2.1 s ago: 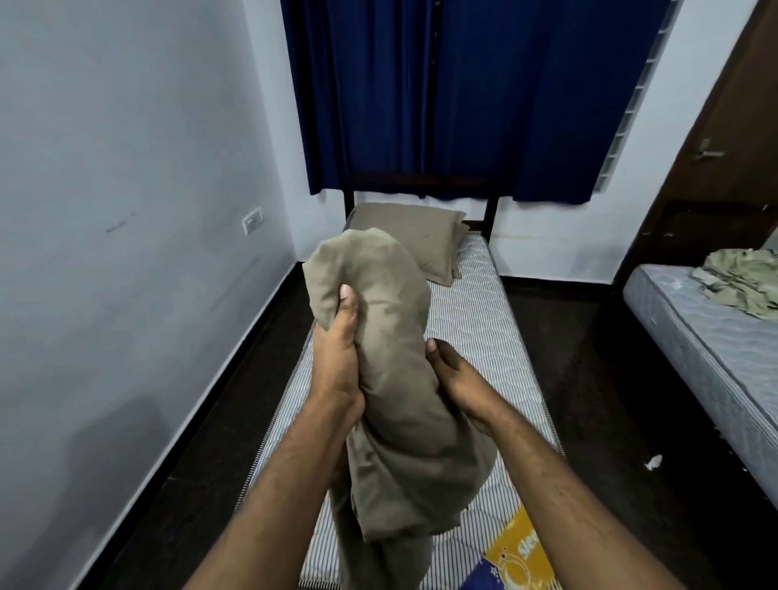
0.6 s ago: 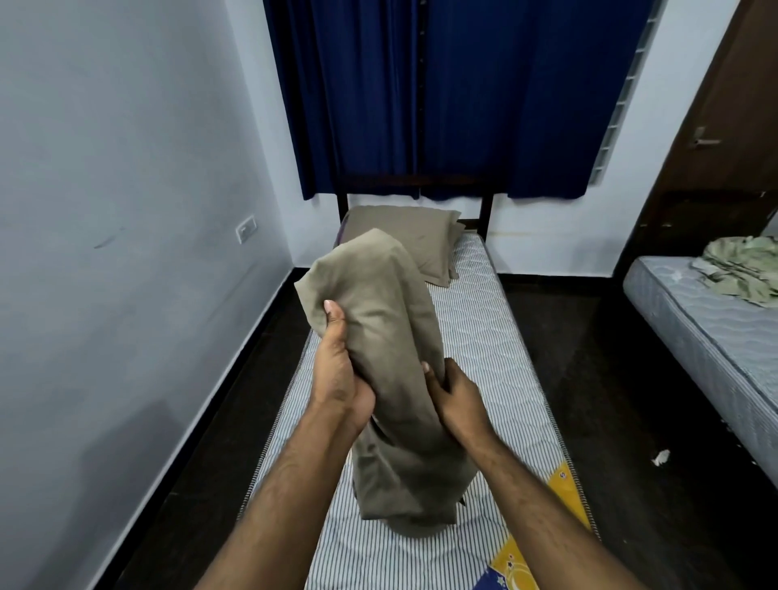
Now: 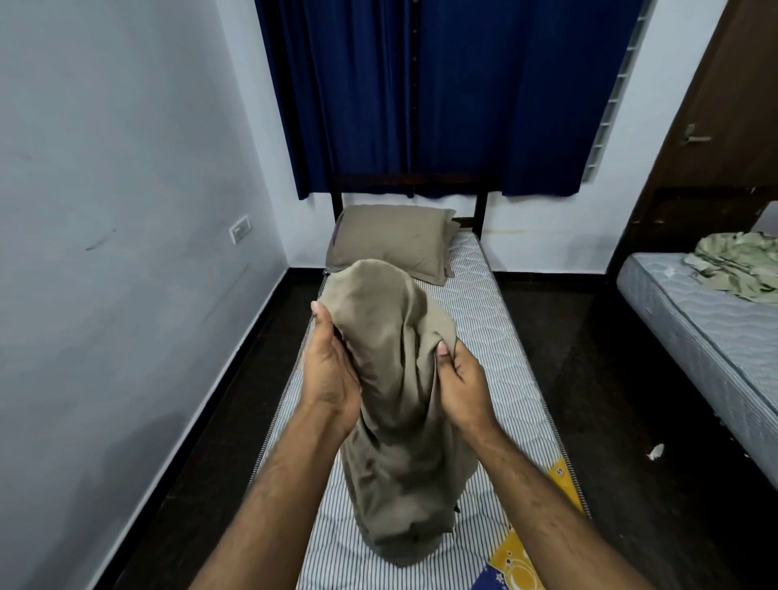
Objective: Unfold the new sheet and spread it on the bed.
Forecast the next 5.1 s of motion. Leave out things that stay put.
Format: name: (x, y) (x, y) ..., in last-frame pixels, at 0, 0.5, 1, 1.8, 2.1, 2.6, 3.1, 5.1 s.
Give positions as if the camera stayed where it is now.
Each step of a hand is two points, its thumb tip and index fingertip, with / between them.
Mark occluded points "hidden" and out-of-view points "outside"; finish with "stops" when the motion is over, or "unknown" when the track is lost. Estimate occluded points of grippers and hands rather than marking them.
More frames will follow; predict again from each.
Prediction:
olive-beige bed sheet: (396, 408) (411, 452) (412, 437) (414, 435) (401, 436) (417, 418) (393, 408) hidden
left hand: (318, 303)/(362, 297) (450, 390)/(415, 323) (367, 317)/(380, 314) (417, 330)/(391, 298) (355, 299)/(346, 299) (433, 358)/(411, 330) (379, 317)/(386, 308) unknown
right hand: (437, 343)/(427, 351) (442, 301)/(430, 292) (408, 352)/(405, 338) (430, 306)/(413, 288) (389, 390)/(409, 310) (438, 284)/(425, 283) (408, 391)/(431, 340) unknown

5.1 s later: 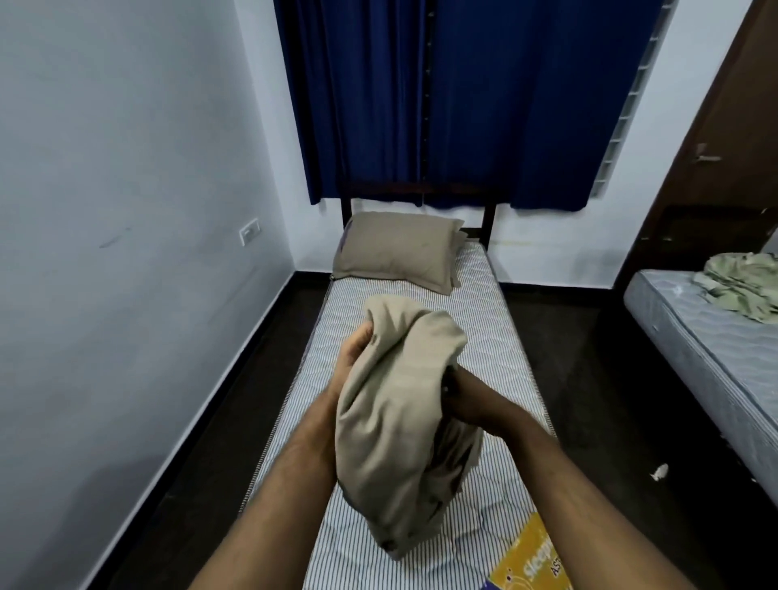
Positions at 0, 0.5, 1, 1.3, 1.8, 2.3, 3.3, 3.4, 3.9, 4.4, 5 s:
olive-beige bed sheet: hidden hidden (353, 439) (375, 413) (450, 440) (472, 419) (478, 417) (475, 407) (441, 389) (368, 376) (392, 352)

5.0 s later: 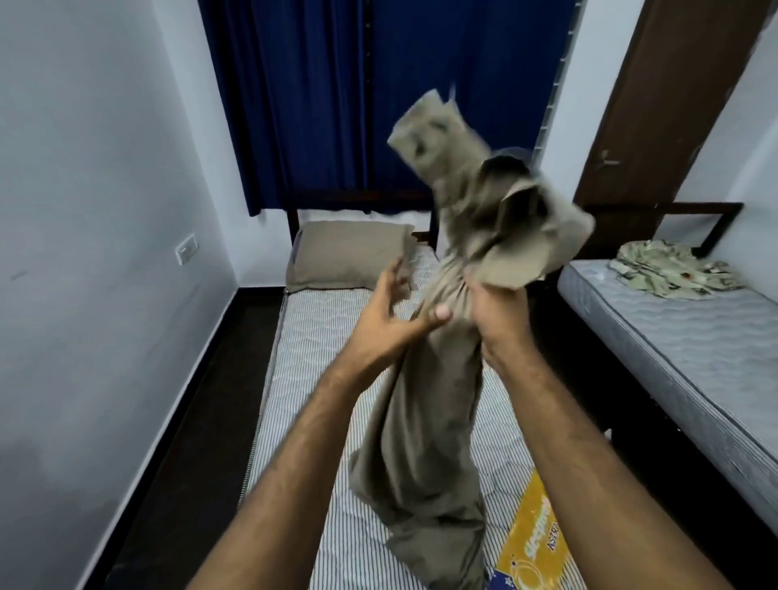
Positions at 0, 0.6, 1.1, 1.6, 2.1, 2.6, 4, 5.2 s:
olive-beige bed sheet: (438, 365) (466, 468) (456, 395) (422, 424) stops
left hand: (453, 313)/(415, 264) (470, 395)/(450, 372) (408, 333)/(394, 297) (364, 342)/(344, 326) outside unknown
right hand: (463, 266)/(464, 255) (433, 367)/(424, 362) (419, 294)/(420, 265) (350, 355)/(336, 346) outside unknown

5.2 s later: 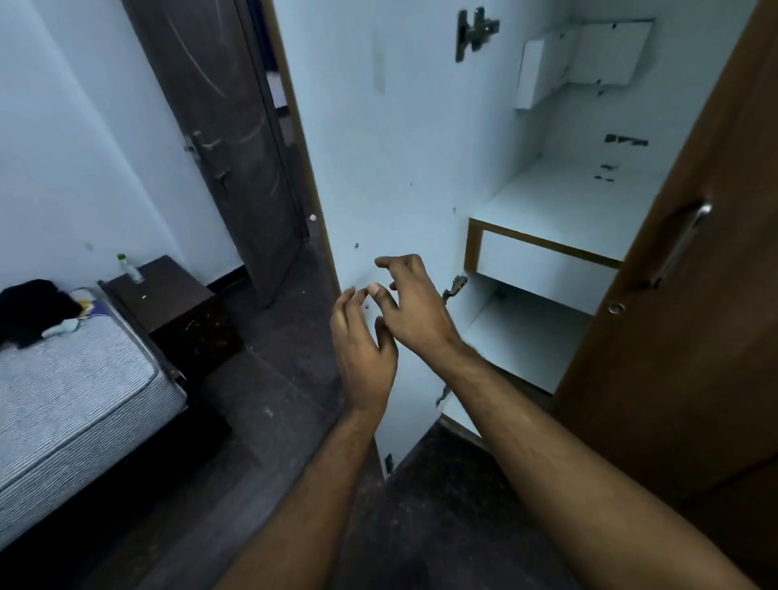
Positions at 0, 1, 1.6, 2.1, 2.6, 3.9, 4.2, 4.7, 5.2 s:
wooden wardrobe door with handle and keyhole: (687, 268) (687, 268) (687, 268) (753, 153) outside hidden hidden hidden hidden
wooden wardrobe door with handle: (383, 201) (480, 203) (541, 171) (544, 169) (528, 176) hidden hidden hidden hidden
left hand: (377, 321)/(361, 292) (449, 287)/(444, 272) (637, 306)/(590, 240) (655, 271)/(609, 249) (658, 284)/(596, 252) unknown
right hand: (373, 281)/(377, 257) (456, 240)/(475, 225) (673, 252)/(694, 260) (682, 208)/(729, 205) (680, 216)/(693, 230) unknown

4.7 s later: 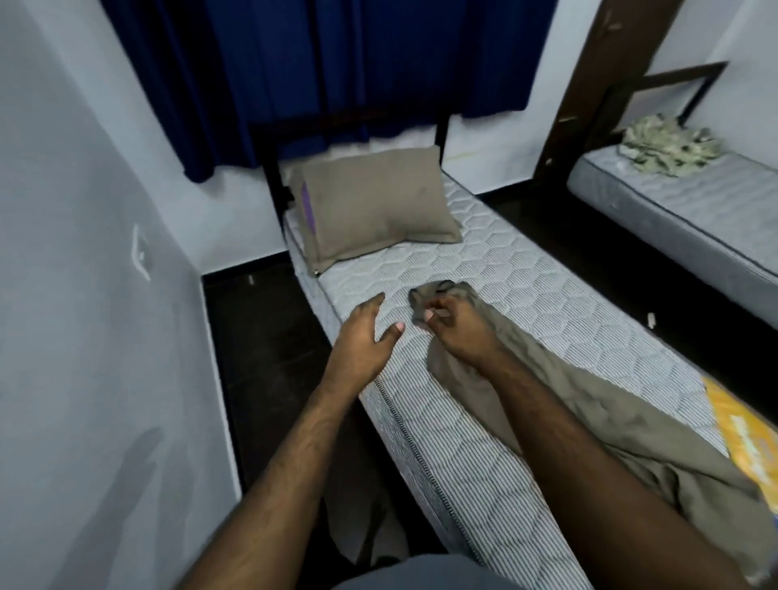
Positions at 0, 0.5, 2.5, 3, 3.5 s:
olive-beige bed sheet: (583, 408) (583, 408) (496, 265) (469, 223) (471, 210)
left hand: (402, 323)/(380, 293) (394, 255)/(394, 238) unknown
right hand: (426, 316)/(425, 310) (421, 270)/(427, 266) (449, 127)/(445, 128) (433, 138)/(444, 144) (421, 102)/(436, 80)

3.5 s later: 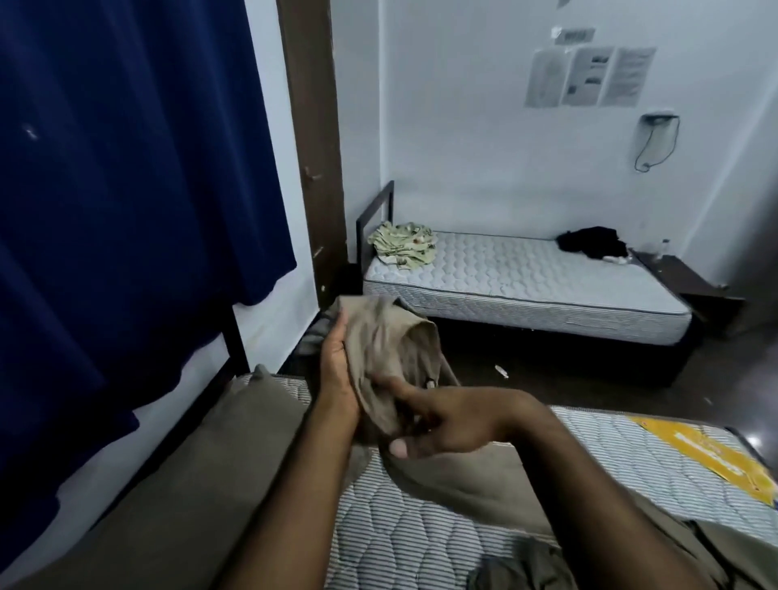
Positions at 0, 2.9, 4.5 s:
olive-beige bed sheet: (456, 468) (357, 469) (354, 482)
left hand: (346, 309)/(391, 312) (254, 368)/(225, 360) (226, 333)/(256, 335)
right hand: (396, 442)/(371, 378) (374, 283)/(375, 301) (412, 369)/(420, 386)

